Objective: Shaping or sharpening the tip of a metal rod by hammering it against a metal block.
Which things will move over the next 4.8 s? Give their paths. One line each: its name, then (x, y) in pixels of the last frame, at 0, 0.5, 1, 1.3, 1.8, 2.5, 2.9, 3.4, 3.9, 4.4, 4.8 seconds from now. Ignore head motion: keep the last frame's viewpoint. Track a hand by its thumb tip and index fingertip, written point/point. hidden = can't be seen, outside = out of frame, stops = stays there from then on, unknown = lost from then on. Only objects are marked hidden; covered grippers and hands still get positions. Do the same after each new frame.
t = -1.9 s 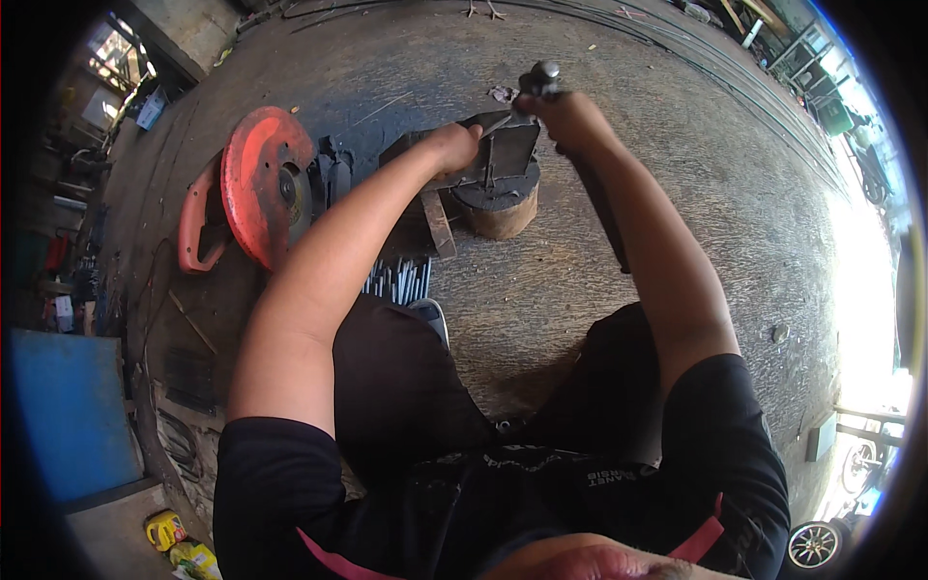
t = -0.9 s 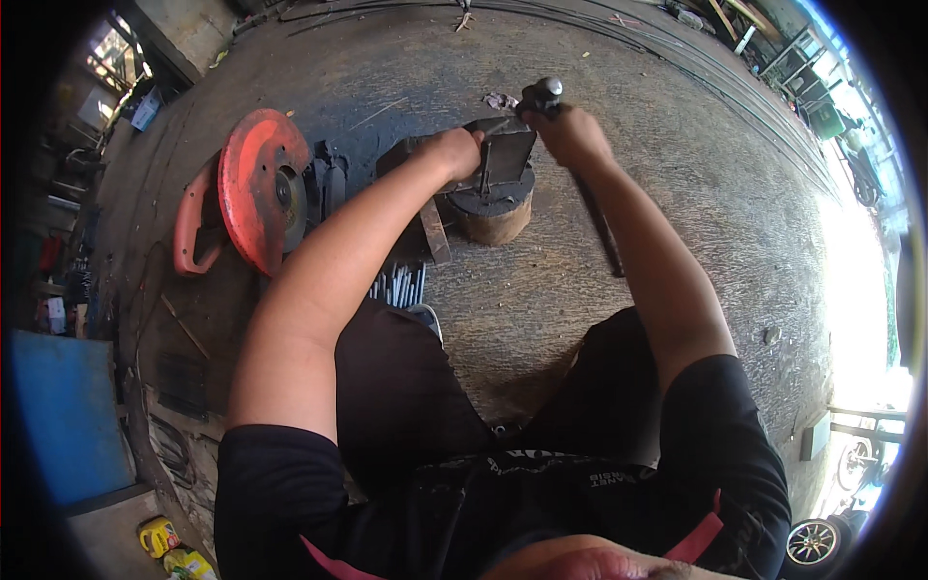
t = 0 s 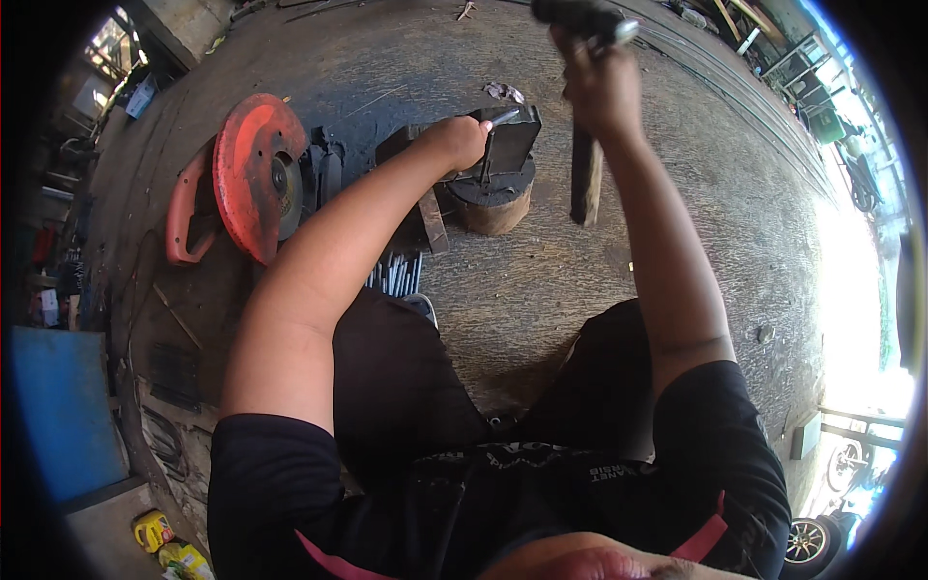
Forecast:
ball-peen hammer with wooden handle: (586, 135) (594, 134) (595, 127) (592, 164) (589, 147) (572, 170) (592, 119) (598, 112) (580, 171) (590, 181) (589, 113)
right hand: (553, 36)/(567, 51) (557, 29)/(575, 47) (565, 15)/(577, 43) (551, 98)/(566, 110) (562, 52)/(569, 66) (525, 101)/(544, 116) (590, 20)/(590, 44) (577, 3)/(584, 32) (531, 111)/(552, 132) (539, 124)/(560, 140) (566, 15)/(570, 36)

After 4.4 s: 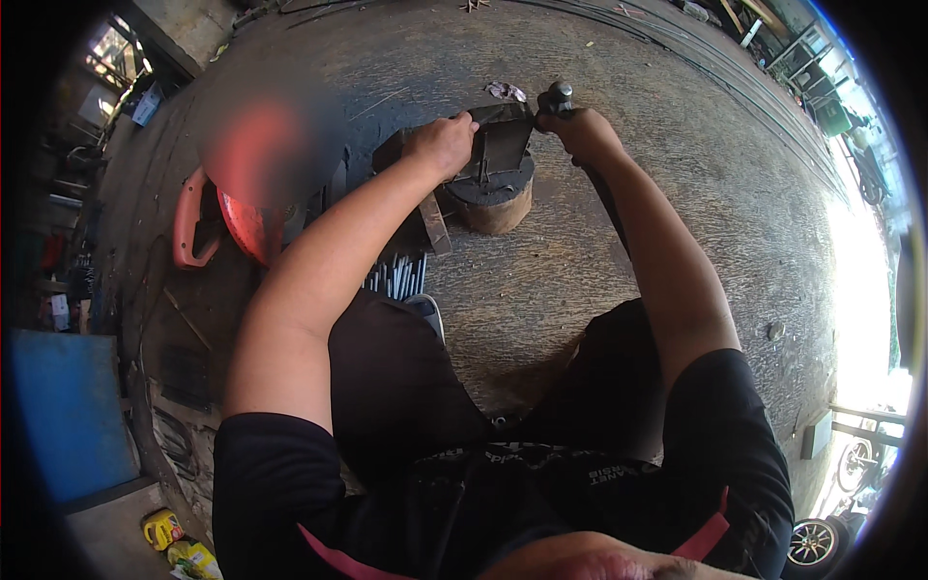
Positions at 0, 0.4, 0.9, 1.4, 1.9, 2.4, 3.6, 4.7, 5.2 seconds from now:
ball-peen hammer with wooden handle: (594, 177) (588, 107) (595, 100) (605, 113) (598, 146) (593, 159) (563, 121) (558, 155) (593, 132)
left hand: (474, 125)/(462, 127) (479, 122)/(467, 132) (481, 124)/(468, 132) (482, 123)/(468, 128) (482, 125)/(468, 130) (475, 121)/(461, 127) (484, 121)/(469, 151) (475, 116)/(474, 142) (471, 123)/(465, 150)
right hand: (541, 120)/(564, 136) (560, 8)/(566, 30) outside/(578, 23) (566, 4)/(581, 31) (549, 60)/(563, 81) (535, 90)/(554, 108) (515, 91)/(543, 101) (508, 87)/(535, 93) (545, 35)/(557, 52)

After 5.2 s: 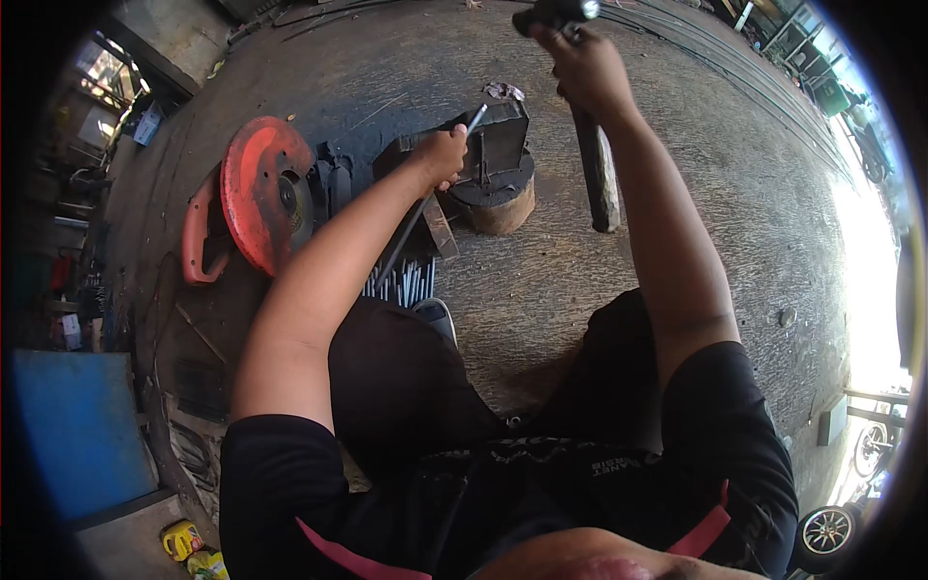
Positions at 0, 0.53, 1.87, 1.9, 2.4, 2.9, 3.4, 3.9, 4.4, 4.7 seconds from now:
ball-peen hammer with wooden handle: (589, 129) (568, 158) stops
gray metal rod: (470, 128) (454, 124) (496, 143) (496, 143) (505, 144) (500, 142) (490, 138) (490, 132) (486, 139) (480, 128)
left hand: (468, 128)/(464, 155) (462, 94)/(466, 116) (530, 90)/(498, 101) (529, 92)/(498, 101) (525, 91)/(510, 106) (519, 88)/(518, 99) (490, 74)/(517, 100) (476, 68)/(519, 95) (468, 62)/(514, 86) (481, 63)/(513, 90)
right hand: (533, 35)/(547, 51) (504, 118)/(528, 119) (511, 115)/(522, 117) stops

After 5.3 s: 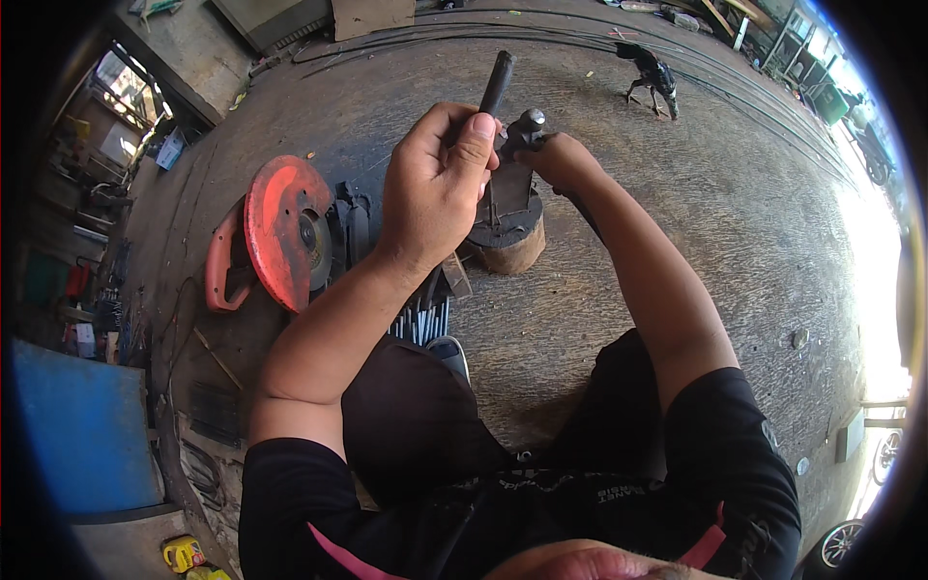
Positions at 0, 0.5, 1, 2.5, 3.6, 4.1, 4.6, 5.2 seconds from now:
ball-peen hammer with wooden handle: (573, 199) (584, 188) (574, 156) (577, 186) (578, 181) (573, 202) (567, 204) (576, 208)
gray metal rod: (468, 157) (491, 172) (493, 166) (490, 170) (499, 168) (491, 168) (499, 166) (502, 173)
left hand: (488, 117)/(500, 137) (486, 171)/(477, 185) (489, 166)/(478, 184) (492, 175)/(479, 190) (497, 174)/(485, 190) (493, 173)/(480, 188) (494, 172)/(484, 186) (500, 176)/(485, 184)
right hand: (520, 160)/(539, 163) (532, 124)/(551, 145) (526, 58)/(539, 77) (525, 108)/(550, 127) (512, 105)/(537, 120) (513, 144)/(539, 162) (509, 144)/(524, 145) (530, 154)/(540, 154)

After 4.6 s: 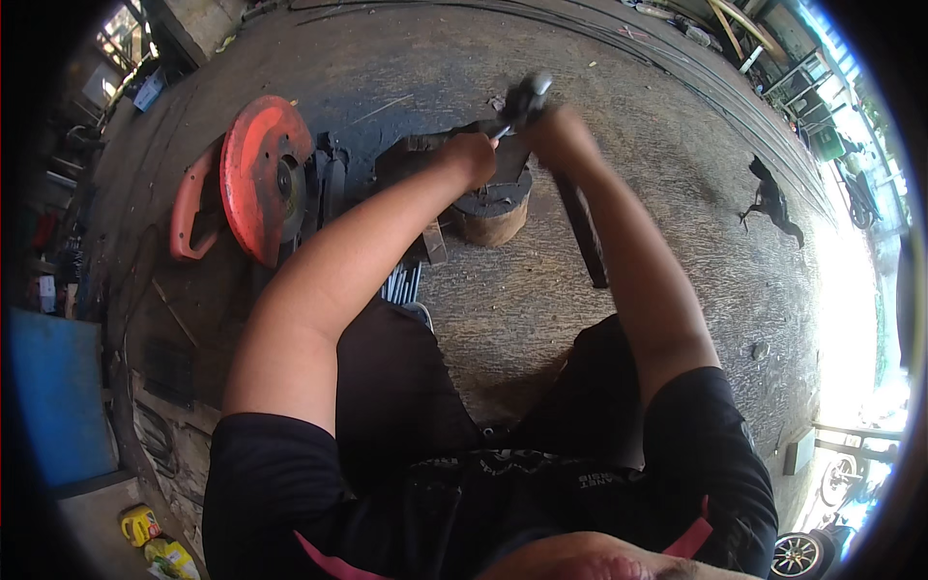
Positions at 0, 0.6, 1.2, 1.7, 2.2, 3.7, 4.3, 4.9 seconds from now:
ball-peen hammer with wooden handle: (566, 184) (573, 190) (586, 165) (580, 169) (584, 183) (586, 139) (577, 151) (580, 147)
gray metal rod: (499, 136) (501, 144) (497, 132) (479, 133) (487, 137) (486, 131) (477, 134) (471, 135)
left hand: (493, 141)/(478, 154) (499, 146)/(481, 152) (497, 140)/(483, 141) (486, 139)/(484, 148) (476, 140)/(462, 138) (475, 141)/(469, 137) (469, 143)/(463, 136) (468, 142)/(453, 140)
right hand: (519, 115)/(532, 119) (536, 129)/(545, 131) (552, 103)/(558, 109) (541, 113)/(548, 119) (544, 130)/(553, 138) (551, 63)/(565, 65) (553, 63)/(562, 61) (558, 54)/(566, 48)

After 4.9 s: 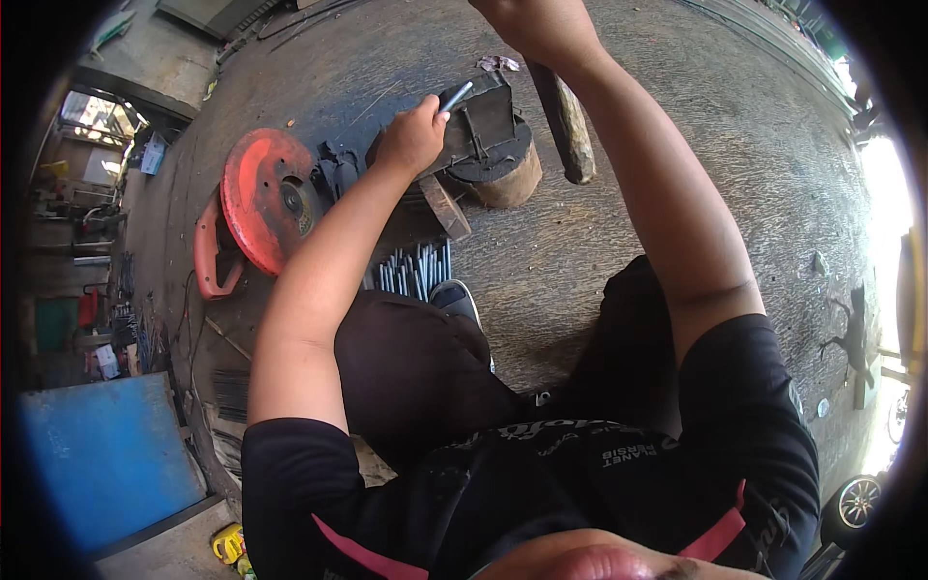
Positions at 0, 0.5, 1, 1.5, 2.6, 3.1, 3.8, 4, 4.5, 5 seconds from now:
ball-peen hammer with wooden handle: (550, 84) (557, 88) (572, 97) (567, 123) (570, 129) (597, 202) (576, 246) (559, 251) (550, 231) (533, 234)
gray metal rod: (448, 104) (452, 103) (470, 102) (462, 104) (453, 105) (438, 89) (453, 105) (463, 116) (487, 145) (489, 203)
left hand: (447, 111)/(432, 115) (450, 113)/(437, 121) (467, 110)/(449, 117) (458, 110)/(443, 119) (446, 112)/(433, 114) (435, 96)/(421, 106) (450, 103)/(435, 99) (463, 111)/(449, 110) (482, 150)/(465, 148) (488, 198)/(471, 194)
right hand: outside (493, 10)/(506, 5) (487, 31)/(502, 32) (494, 75)/(513, 76) (510, 95)/(522, 99) (547, 178)/(541, 173) (567, 231)/(558, 230) (559, 255)/(548, 238) (555, 200)/(555, 187) (536, 217)/(532, 204)

